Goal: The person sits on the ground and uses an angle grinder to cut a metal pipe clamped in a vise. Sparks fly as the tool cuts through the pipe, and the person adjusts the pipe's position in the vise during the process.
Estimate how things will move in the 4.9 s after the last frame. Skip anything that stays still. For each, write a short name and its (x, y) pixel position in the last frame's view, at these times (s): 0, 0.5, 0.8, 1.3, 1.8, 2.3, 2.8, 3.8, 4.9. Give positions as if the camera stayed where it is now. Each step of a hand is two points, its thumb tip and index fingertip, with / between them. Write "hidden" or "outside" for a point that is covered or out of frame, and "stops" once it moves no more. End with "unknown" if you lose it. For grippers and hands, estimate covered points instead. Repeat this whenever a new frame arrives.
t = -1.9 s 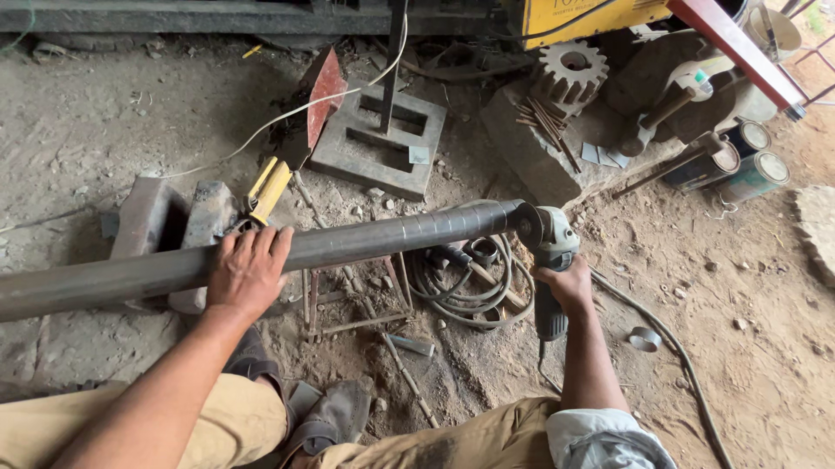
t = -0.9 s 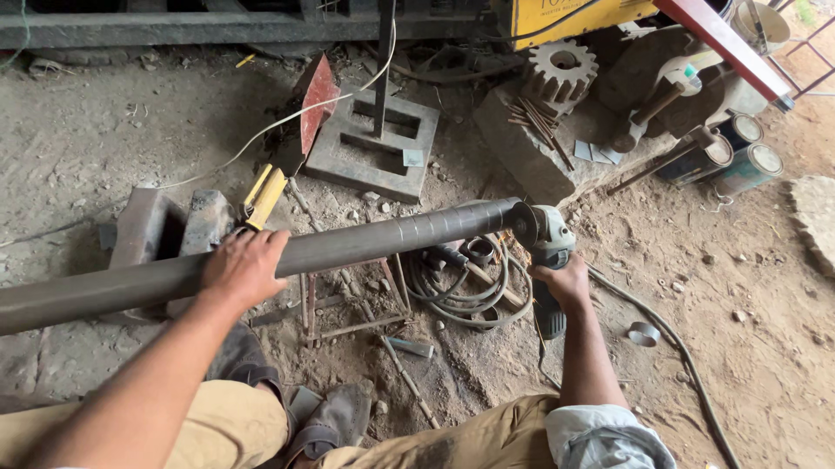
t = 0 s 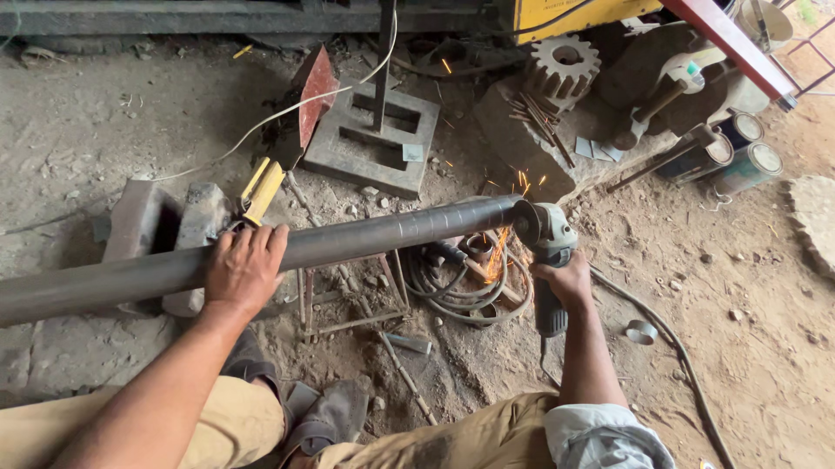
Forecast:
long dark metal pipe: (254, 257) (254, 259) (254, 258) (252, 258) (254, 259) (255, 257) (273, 254) (270, 251) (167, 300)
angle grinder: (551, 262) (550, 262) (549, 262) (547, 261) (550, 262) (553, 261) (538, 272) (556, 271) (824, 244)
left hand: (279, 277)/(279, 226) (280, 267)/(282, 229) (284, 283)/(276, 238) (276, 273)/(275, 228) (280, 277)/(277, 227) (276, 272)/(272, 231) (286, 272)/(287, 225) (290, 273)/(293, 223) (83, 233)/(99, 161)
right hand: (534, 269)/(541, 260) (536, 268)/(540, 259) (535, 269)/(540, 262) (533, 270)/(541, 260) (534, 270)/(542, 263) (539, 268)/(547, 257) (525, 276)/(535, 265) (543, 273)/(550, 260) (800, 232)/(820, 214)

